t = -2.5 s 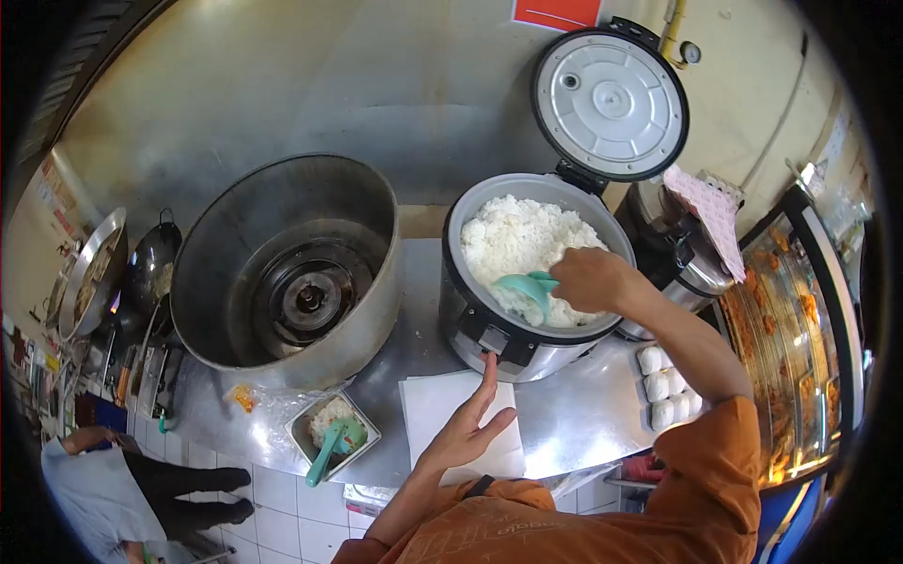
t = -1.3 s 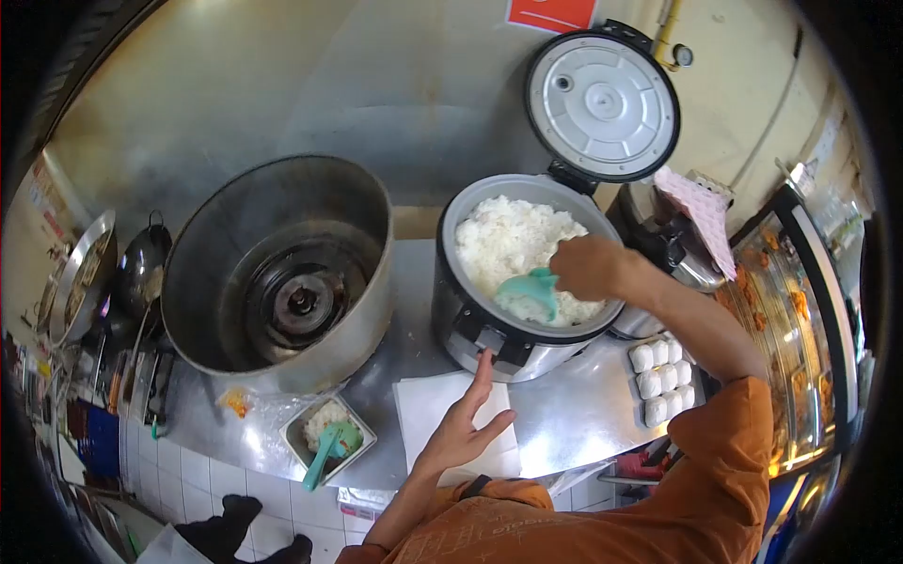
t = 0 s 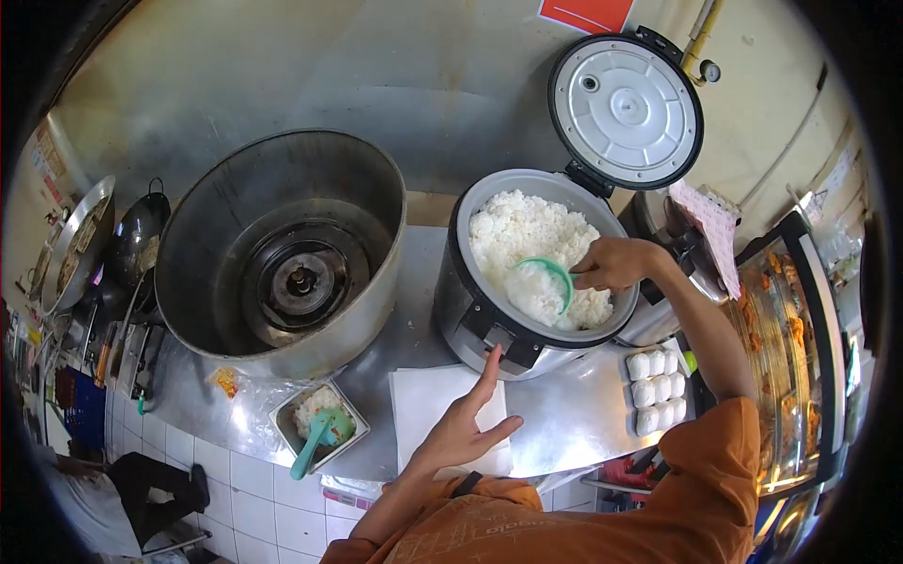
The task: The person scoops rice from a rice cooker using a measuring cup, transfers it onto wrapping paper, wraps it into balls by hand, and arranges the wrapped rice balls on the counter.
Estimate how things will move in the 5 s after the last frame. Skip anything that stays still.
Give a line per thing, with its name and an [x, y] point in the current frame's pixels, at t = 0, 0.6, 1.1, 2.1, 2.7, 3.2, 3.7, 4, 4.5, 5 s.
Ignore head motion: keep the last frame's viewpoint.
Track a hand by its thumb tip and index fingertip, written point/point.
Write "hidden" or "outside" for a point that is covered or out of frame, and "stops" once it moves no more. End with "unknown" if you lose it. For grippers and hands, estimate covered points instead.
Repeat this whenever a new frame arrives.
teal rice measuring scoop: [547, 283] [528, 284] [564, 304] [454, 428] [470, 413] [565, 394] stops
round portion of white rice: [532, 292] [514, 289] [542, 300] hidden [451, 428] stops
left hand: [515, 422]/[493, 348] [516, 426]/[496, 352] [445, 408]/[451, 389] [432, 463]/[405, 411] [430, 464]/[405, 412] [432, 457]/[429, 456] [438, 468]/[437, 450] [426, 478]/[432, 470] [400, 444]/[400, 434] [457, 472]/[464, 449]
right hand: [577, 289]/[585, 292] [561, 294]/[565, 287] [579, 339]/[588, 356] [460, 438]/[451, 416] [476, 430]/[483, 409] [534, 420]/[549, 404] [492, 439]/[491, 437] [497, 455]/[495, 452] [497, 433]/[500, 430] [510, 434]/[519, 417]

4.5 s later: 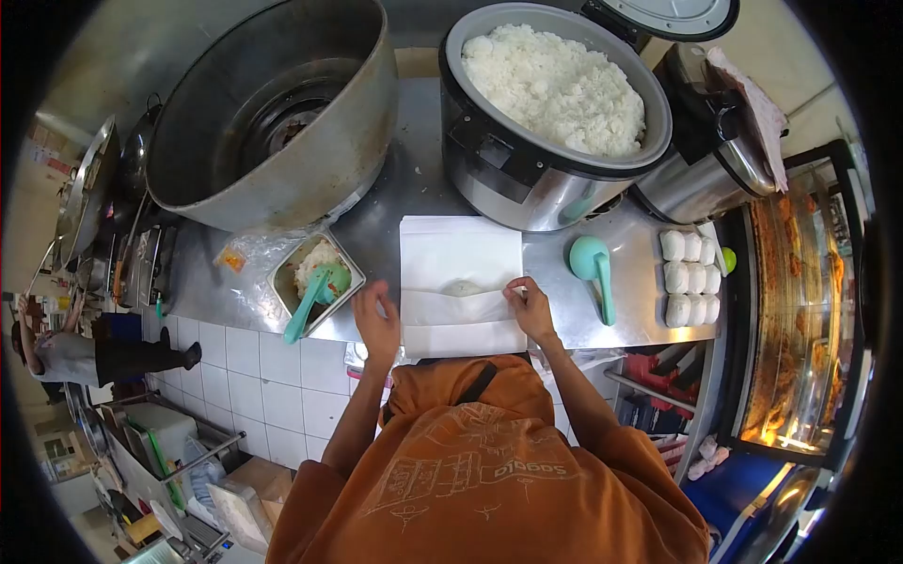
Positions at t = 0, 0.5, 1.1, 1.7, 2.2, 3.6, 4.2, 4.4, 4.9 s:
white paper rice wrapper: [460, 285] [461, 283] [459, 280] [467, 304] [461, 305] [478, 314] [551, 291] [547, 297] [643, 247]
left hand: [400, 299]/[399, 287] [460, 333]/[469, 305] [461, 314]/[467, 292] [465, 324]/[470, 311] [426, 323]/[436, 302] [488, 329]/[499, 296] [541, 309]/[559, 261] [531, 291]/[562, 267] [497, 315]/[507, 279]
right hand: [508, 291]/[512, 288] [523, 295]/[536, 275] [484, 262]/[485, 240] [516, 312]/[506, 298] [499, 311]/[495, 308] [490, 312]/[489, 316] [555, 282]/[539, 264] [553, 290]/[542, 270] [632, 251]/[664, 242]

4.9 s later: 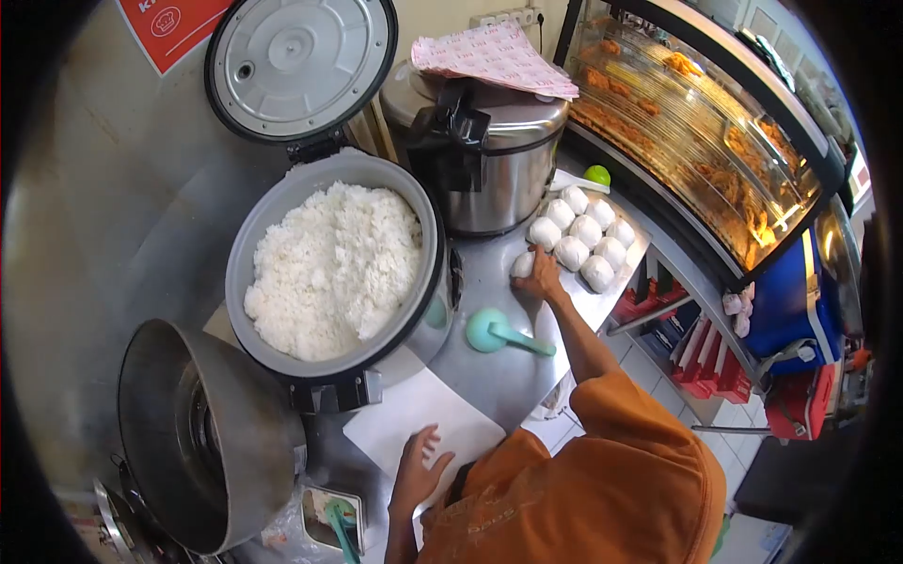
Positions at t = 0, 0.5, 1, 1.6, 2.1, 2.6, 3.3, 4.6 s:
teal rice measuring scoop: [492, 331] [492, 331] [495, 330] [308, 202] [301, 253] [325, 325] [313, 285] [422, 431]
left hand: [452, 456]/[435, 428] [442, 469]/[430, 448] [423, 473]/[415, 460] [370, 412]/[345, 423] [363, 401]/[341, 419] [364, 403]/[338, 421] [368, 401]/[340, 418] [432, 475]/[388, 456]
right hand: [515, 281]/[532, 245] [519, 265]/[523, 244] [521, 344]/[523, 327] [332, 194]/[331, 174] [314, 235]/[319, 231] [338, 315]/[340, 296] [324, 280]/[331, 258] [453, 441]/[439, 433]

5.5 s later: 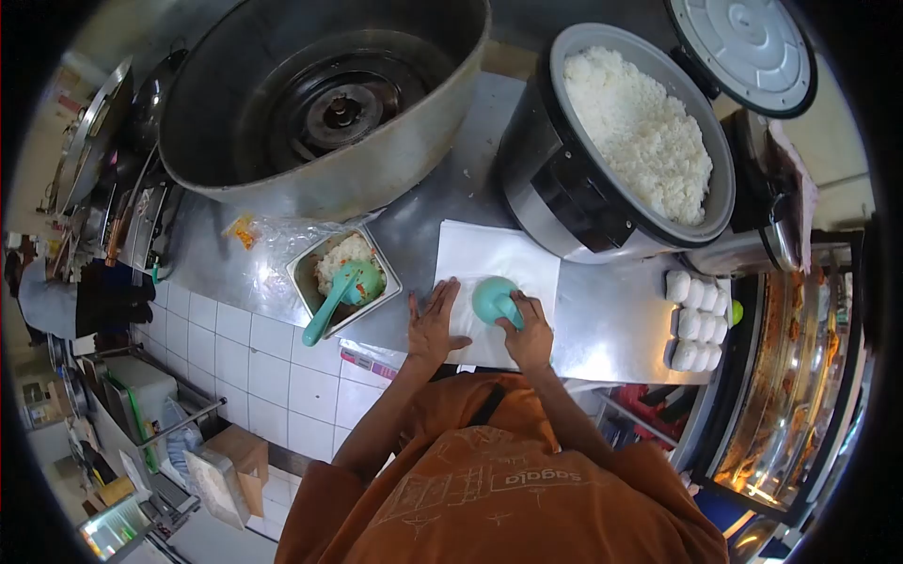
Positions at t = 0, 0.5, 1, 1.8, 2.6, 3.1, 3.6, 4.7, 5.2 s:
teal rice measuring scoop: [497, 300] [527, 292] [632, 284] stops
white paper rice wrapper: [494, 282] [494, 282] [495, 297] [495, 305] [493, 313] [489, 306] [494, 304] [497, 312] [498, 319]
round portion of white rice: [518, 307] [497, 307] [497, 307] [497, 307] [497, 307] [497, 307] [497, 307] hidden hidden
left hand: [467, 342]/[454, 283] [469, 343]/[453, 288] [466, 337]/[464, 336] [468, 353]/[477, 328] [443, 349]/[453, 345] [426, 317]/[427, 302] [490, 354]/[503, 330] [498, 333]/[505, 319] [474, 350]/[490, 325]
right hand: [499, 320]/[513, 296] [529, 319]/[549, 296] [605, 312]/[622, 303] [531, 351]/[528, 340] [540, 359]/[537, 351] [550, 323]/[554, 317] [548, 337]/[562, 317] [536, 335]/[526, 326] [527, 345]/[525, 332]

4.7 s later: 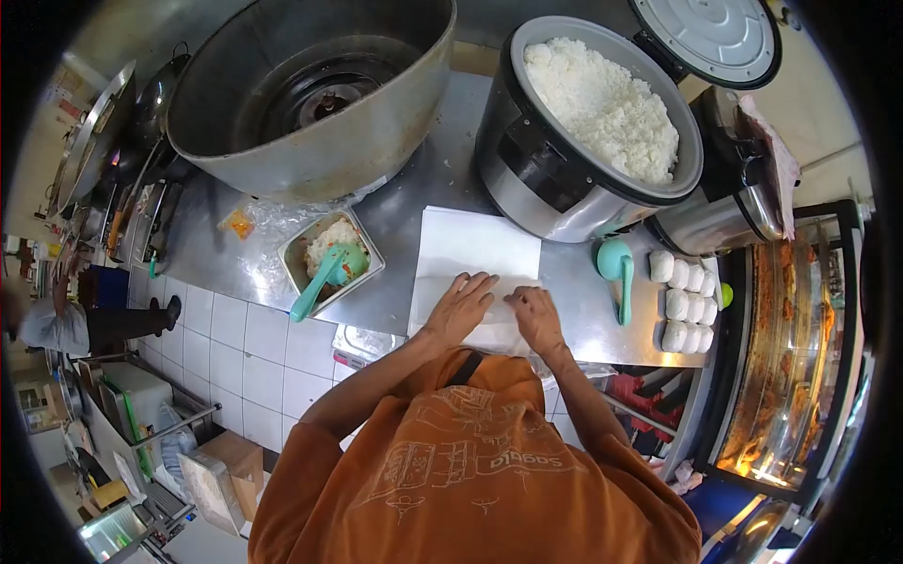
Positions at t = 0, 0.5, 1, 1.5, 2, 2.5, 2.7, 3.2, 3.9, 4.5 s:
white paper rice wrapper: [480, 293] [483, 301] [480, 299] [480, 302] [490, 319] [519, 309] [543, 307] [539, 326] [662, 292] [665, 299]
left hand: [479, 309]/[486, 296] [458, 329]/[472, 302] [455, 295]/[455, 282] [452, 303]/[457, 286] [492, 328]/[506, 299] [485, 316]/[509, 289] [527, 317]/[545, 272] [527, 325]/[558, 293] [673, 458]/[752, 456] [679, 505]/[764, 499]
right hand: [517, 310]/[507, 301] [510, 323]/[507, 310] [509, 301]/[510, 292] [514, 303]/[522, 299] [503, 311]/[502, 321] [526, 306]/[532, 288] [549, 296]/[539, 284] [552, 309]/[526, 302] [650, 298]/[676, 292] [613, 302]/[638, 294]

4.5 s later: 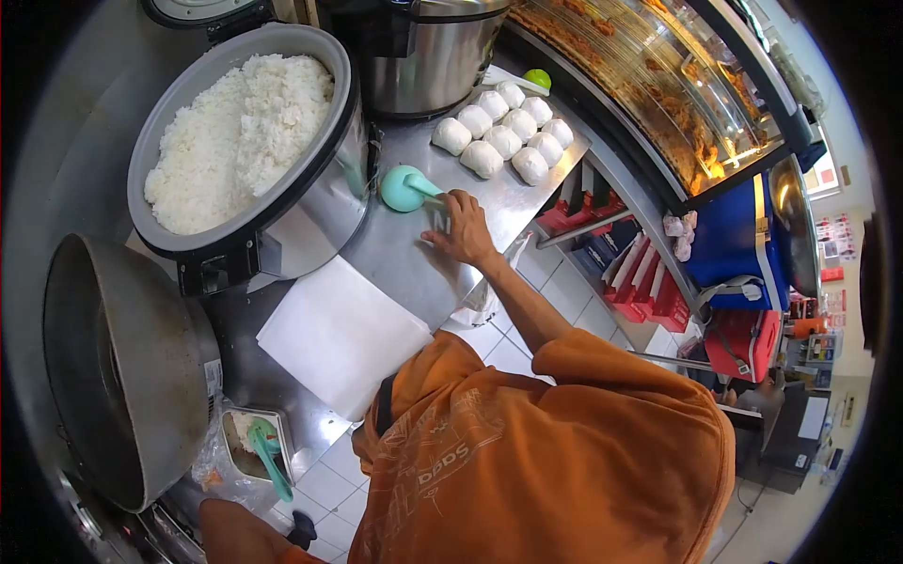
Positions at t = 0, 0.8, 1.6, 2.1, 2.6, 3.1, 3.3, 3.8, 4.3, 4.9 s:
teal rice measuring scoop: [408, 188] [277, 48] [237, 124] [217, 176] [215, 195] [220, 183] [204, 142] [211, 203] [203, 175] [230, 194]
right hand: [437, 224]/[446, 193] [324, 32]/[319, 15] [247, 90]/[254, 86] [210, 159]/[216, 150] [224, 167]/[239, 145] [225, 148]/[251, 121] [223, 114]/[237, 102] [224, 188]/[232, 166] [211, 143]/[216, 131] [240, 172]/[253, 147]

